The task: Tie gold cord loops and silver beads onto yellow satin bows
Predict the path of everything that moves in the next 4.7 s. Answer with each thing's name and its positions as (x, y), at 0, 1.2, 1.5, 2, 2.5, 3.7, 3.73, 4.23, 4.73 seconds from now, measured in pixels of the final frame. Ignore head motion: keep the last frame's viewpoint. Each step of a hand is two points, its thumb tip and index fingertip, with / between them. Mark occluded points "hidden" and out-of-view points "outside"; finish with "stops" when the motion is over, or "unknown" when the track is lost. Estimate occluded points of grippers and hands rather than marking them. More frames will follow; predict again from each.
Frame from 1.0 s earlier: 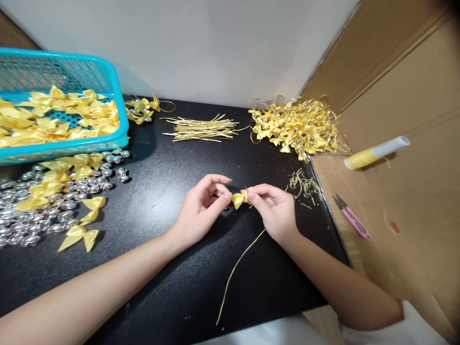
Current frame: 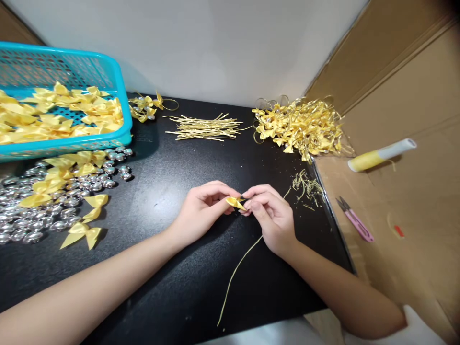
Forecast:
left hand: (237, 200)/(241, 201) (240, 210)/(242, 194) (240, 212)/(244, 195) (240, 214)/(243, 196) (239, 214)/(243, 196) (243, 217)/(247, 201) (243, 217)/(247, 200) (244, 214)/(247, 193) (247, 218)/(253, 200)
right hand: (252, 202)/(247, 211) (245, 205)/(238, 211) (244, 205)/(237, 213) (244, 206)/(237, 214) (244, 206)/(240, 216) (241, 207)/(238, 217) (241, 207)/(238, 216) (245, 202)/(242, 201) (246, 200)/(245, 206)

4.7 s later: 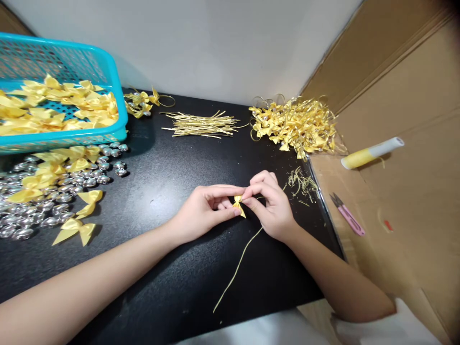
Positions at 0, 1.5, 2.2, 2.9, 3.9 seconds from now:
yellow satin bow: (239, 204) (211, 191) (212, 179) stops
long gold cord: (239, 263) (320, 166) (249, 189) (255, 187) (242, 186)
silver bead: (122, 172) (122, 172) (109, 173) (239, 191) (243, 202)
left hand: (244, 213)/(249, 196) (214, 195)/(228, 182) (122, 174)/(122, 169) (240, 193)/(235, 191) (243, 206)/(240, 209)
right hand: (243, 196)/(241, 201) (442, 117)/outside (271, 182)/(273, 178) (240, 202)/(244, 204) (235, 215)/(243, 199)

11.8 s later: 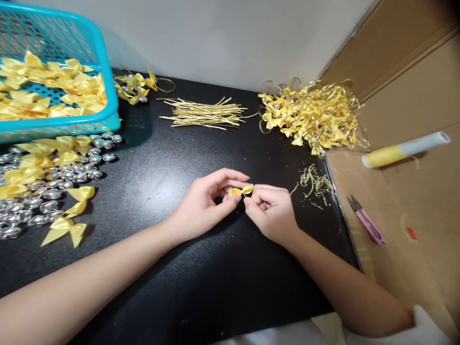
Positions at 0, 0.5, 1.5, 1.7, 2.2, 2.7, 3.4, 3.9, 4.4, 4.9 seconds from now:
yellow satin bow: (241, 191) (241, 191) (240, 190) (240, 190) (239, 191) (241, 187) (241, 181) (242, 181) (247, 186) (249, 193)
long gold cord: (262, 188) (261, 188) (253, 189) (253, 189) (252, 188) (249, 189) (243, 189) (244, 189) (262, 206) (269, 192)
thin sewing needle: hidden hidden hidden hidden hidden hidden (243, 189) (243, 189) (246, 196) (244, 204)
left hand: (244, 198)/(248, 182) (243, 198)/(248, 181) (241, 196)/(247, 180) (242, 196)/(246, 180) (242, 197)/(248, 180) (239, 196)/(247, 181) (233, 187)/(234, 188) (237, 190)/(237, 191) (237, 191)/(239, 193) (238, 197)/(244, 203)
right hand: (249, 199)/(266, 217) (249, 200)/(265, 216) (247, 201)/(264, 216) (246, 201)/(263, 217) (245, 198)/(261, 215) (243, 194)/(255, 213) (243, 194)/(250, 210) (243, 192)/(249, 209) (267, 181)/(263, 175) (252, 193)/(250, 182)

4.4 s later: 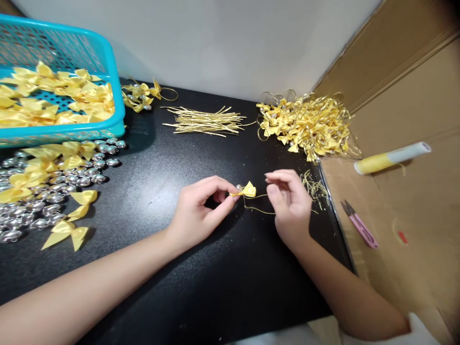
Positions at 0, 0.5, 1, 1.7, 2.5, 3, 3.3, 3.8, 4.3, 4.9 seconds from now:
yellow satin bow: (246, 191) (247, 198) (248, 213) (250, 223) (250, 222) (250, 223) (250, 215) (241, 205) (249, 202) (249, 204)
long gold cord: (260, 210) (267, 197) (257, 221) (241, 229) (262, 222) (264, 222) (241, 223) (257, 223) (259, 222) (265, 216)
silver bead: (239, 187) (240, 190) (242, 193) stops
thin sewing needle: (244, 200) (243, 208) (241, 216) (242, 226) (244, 221) (245, 219) hidden hidden hidden hidden
left hand: (236, 196)/(238, 197) (237, 202)/(243, 207) (245, 210)/(238, 213) (245, 219)/(239, 222) (243, 219)/(236, 221) (243, 220)/(237, 222) (241, 214)/(238, 215) (242, 207)/(244, 209) (241, 203)/(241, 206) (242, 204)/(240, 207)
right hand: (265, 186)/(261, 181) (250, 198)/(248, 187) (254, 200)/(250, 209) (246, 207)/(245, 215) (253, 204)/(252, 209) (251, 206)/(249, 210) (249, 200)/(243, 202) (248, 204)/(245, 204) (252, 191)/(252, 194) (257, 185)/(258, 191)

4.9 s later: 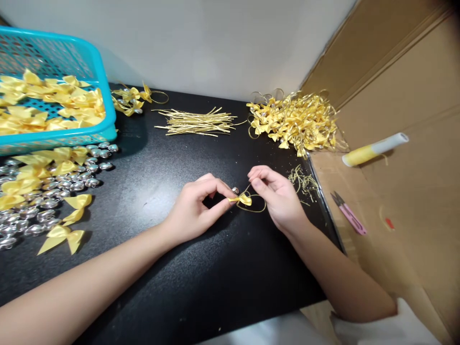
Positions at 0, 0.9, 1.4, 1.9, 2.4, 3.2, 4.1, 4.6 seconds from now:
yellow satin bow: (242, 199) (238, 191) (236, 188) (227, 178) (225, 177) (235, 189) (237, 194) (234, 191)
long gold cord: (257, 210) (302, 155) (308, 121) (252, 162) (238, 175) (268, 142) (268, 137) (249, 158)
silver bead: (235, 191) (234, 193) (234, 193) (227, 188) (223, 186) hidden (234, 195) (230, 191)
thin sewing needle: hidden hidden outside hidden hidden outside (345, 10) hidden
left hand: (235, 200)/(234, 203) (232, 193)/(230, 195) (230, 190)/(226, 191) (225, 182)/(218, 180) (222, 178)/(216, 180) (232, 191)/(228, 191) (233, 197)/(230, 201) (231, 191)/(229, 194)
right hand: (248, 180)/(250, 186) (443, 83)/(428, 94) (456, 29)/(451, 35) (280, 129)/(281, 138) (249, 163)/(250, 168) (350, 19)/(359, 32) (324, 31)/(328, 30) (252, 118)/(254, 120)

